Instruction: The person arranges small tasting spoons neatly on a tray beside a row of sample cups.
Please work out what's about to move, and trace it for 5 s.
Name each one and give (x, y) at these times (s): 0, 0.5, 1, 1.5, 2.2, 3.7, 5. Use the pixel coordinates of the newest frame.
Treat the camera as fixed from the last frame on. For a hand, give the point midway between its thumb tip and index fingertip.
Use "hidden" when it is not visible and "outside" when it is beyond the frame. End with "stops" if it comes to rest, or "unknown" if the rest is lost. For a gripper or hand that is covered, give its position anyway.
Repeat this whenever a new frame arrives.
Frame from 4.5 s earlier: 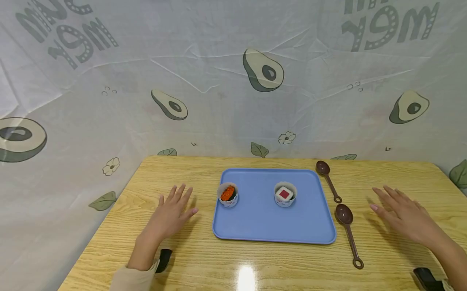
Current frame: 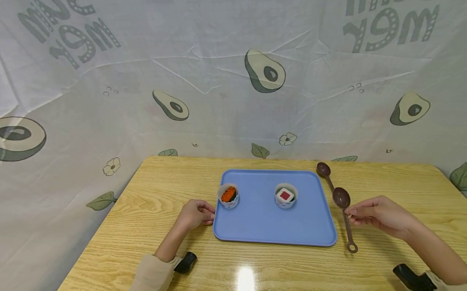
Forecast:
brown plastic spoon: (346, 218) (331, 205) (313, 201) (296, 198) (274, 200) (251, 210) (251, 212)
right hand: (343, 212) (326, 198) (307, 193) (291, 190) (270, 192) (245, 202) (246, 204)

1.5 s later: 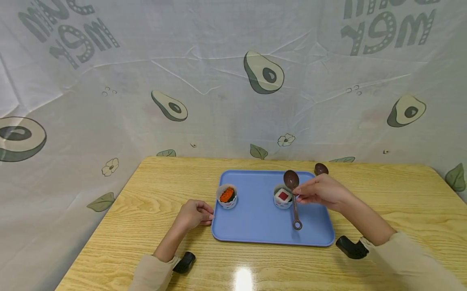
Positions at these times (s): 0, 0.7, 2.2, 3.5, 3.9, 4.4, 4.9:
brown plastic spoon: (294, 199) (273, 200) (249, 210) stops
right hand: (290, 191) (268, 193) (244, 202) (244, 205) (247, 203) (256, 196) (272, 185)

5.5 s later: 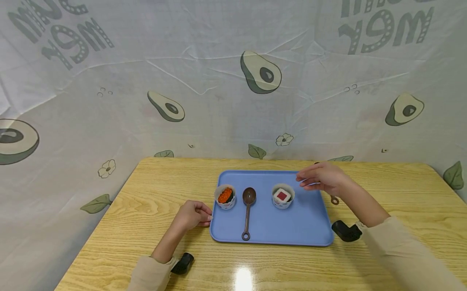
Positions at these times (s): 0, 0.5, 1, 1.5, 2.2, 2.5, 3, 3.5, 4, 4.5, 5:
brown plastic spoon: (333, 198) (333, 198) (333, 198) (333, 198) (333, 198) (333, 198) (326, 191) (326, 187) (331, 187) stops
right hand: (292, 174) (309, 172) (320, 173) (323, 177) (323, 181) (322, 183) (321, 185) (322, 185) (324, 184) (328, 185) (328, 184)

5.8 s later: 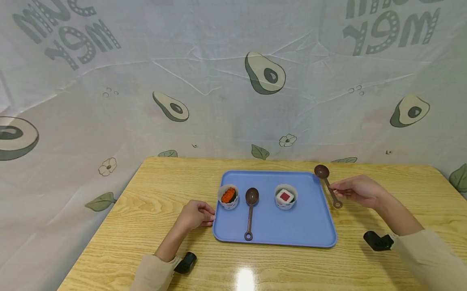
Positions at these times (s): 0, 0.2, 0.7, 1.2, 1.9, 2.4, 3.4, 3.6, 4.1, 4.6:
brown plastic spoon: (328, 186) (325, 188) (321, 195) (318, 203) (313, 210) (310, 212) stops
right hand: (325, 187) (322, 189) (318, 196) (315, 203) (310, 210) (307, 214) (306, 216) (306, 216) (309, 215) (324, 209)

